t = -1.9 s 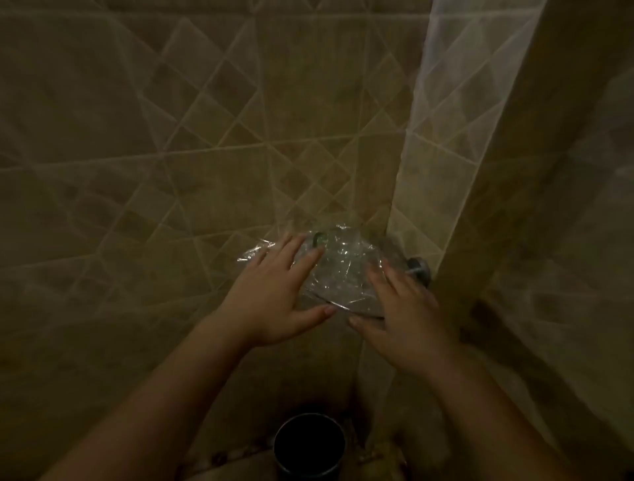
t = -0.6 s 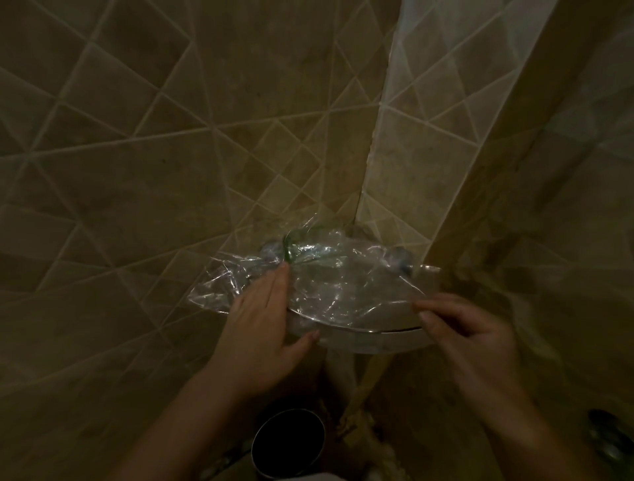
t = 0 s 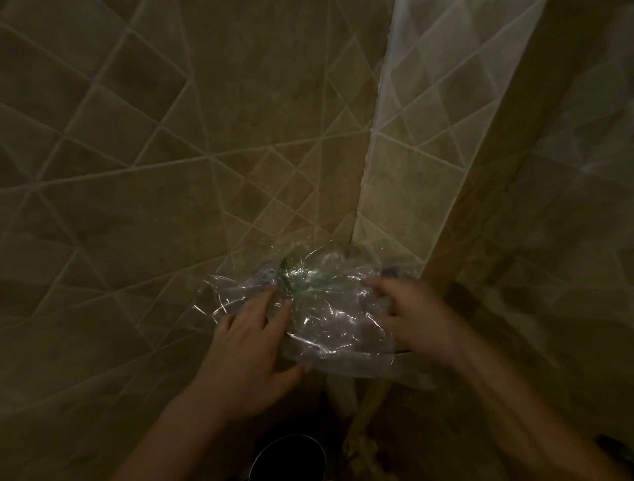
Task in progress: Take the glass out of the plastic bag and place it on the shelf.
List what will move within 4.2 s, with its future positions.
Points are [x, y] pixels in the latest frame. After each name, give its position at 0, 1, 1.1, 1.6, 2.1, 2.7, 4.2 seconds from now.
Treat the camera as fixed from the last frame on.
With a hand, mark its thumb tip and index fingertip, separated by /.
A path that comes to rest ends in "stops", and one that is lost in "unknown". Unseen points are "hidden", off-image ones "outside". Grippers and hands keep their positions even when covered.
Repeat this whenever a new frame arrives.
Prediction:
clear plastic bag: [319, 312] [329, 312] [327, 311] [319, 317] [315, 321] [308, 329] [321, 348]
clear drinking glass: [355, 283] [441, 205] [401, 189] [353, 247] [358, 238] stops
left hand: [311, 365]/[291, 299] [348, 319]/[345, 264] [359, 325]/[359, 275] [354, 352]/[330, 329] [313, 313]/[305, 247] [315, 329]/[312, 274] [314, 345]/[312, 303]
right hand: [361, 319]/[349, 294] [488, 171]/[487, 184] [432, 168]/[429, 179] [368, 232]/[375, 244] [392, 240]/[398, 229] [354, 331]/[353, 328] [321, 285]/[324, 281]

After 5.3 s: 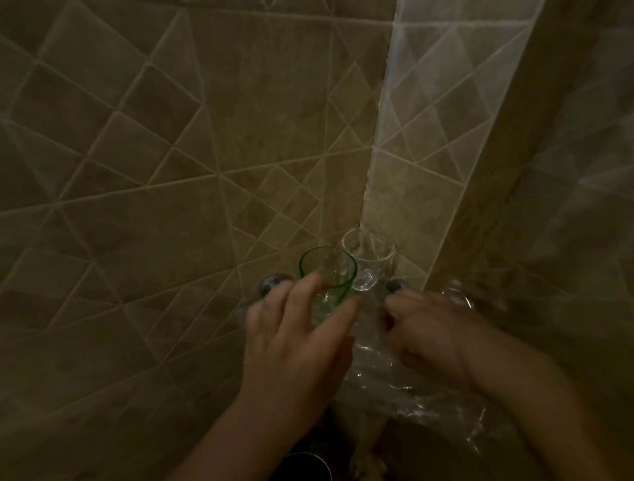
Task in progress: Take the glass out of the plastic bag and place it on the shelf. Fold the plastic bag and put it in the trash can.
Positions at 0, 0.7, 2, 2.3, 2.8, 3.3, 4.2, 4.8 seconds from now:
clear plastic bag: [381, 362] [376, 341] [401, 351] [393, 355] [333, 289] [340, 287] [327, 341] [348, 401]
left hand: [343, 339]/[348, 300] [346, 329]/[342, 269] [325, 375]/[310, 295] [278, 363]/[282, 336] [278, 362]/[281, 339] [245, 364]/[253, 349] [259, 428]/[265, 394] [253, 393]/[266, 405]
right hand: [394, 351]/[386, 339] [380, 296]/[363, 250] [385, 261]/[372, 227] [445, 214]/[463, 153] [383, 357]/[383, 353] [408, 341]/[410, 349] [403, 335]/[396, 341] [440, 376]/[420, 382]

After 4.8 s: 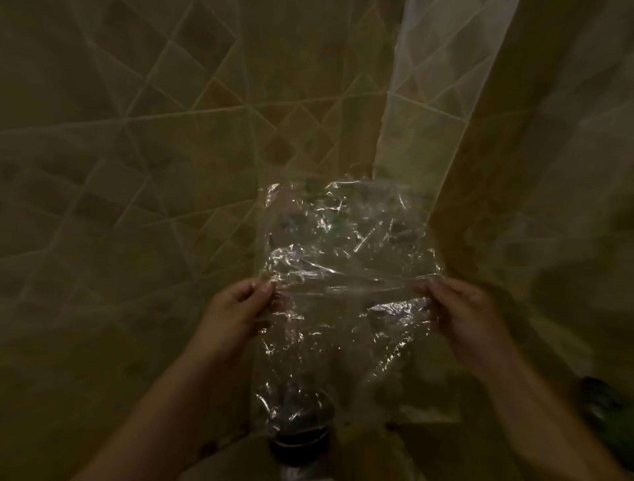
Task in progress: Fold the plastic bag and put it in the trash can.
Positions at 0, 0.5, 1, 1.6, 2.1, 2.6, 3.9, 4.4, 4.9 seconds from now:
clear plastic bag: [349, 298] [355, 413] outside [353, 464] [367, 473] [368, 463] [360, 419] [303, 431] [294, 435]
left hand: [274, 286]/[283, 297] [253, 397]/[254, 369] outside/[285, 459] [310, 395]/[288, 340] outside/[328, 449] [326, 462]/[329, 453] [328, 473]/[341, 480] [315, 471]/[321, 475] [281, 453]/[281, 455]
right hand: [427, 281]/[411, 290] [467, 383]/[468, 353] [491, 456]/[500, 436] [399, 423]/[385, 418] [410, 443]/[397, 441] [422, 438]/[424, 455] [398, 427]/[395, 401] [332, 450]/[331, 455] [313, 442]/[315, 439]

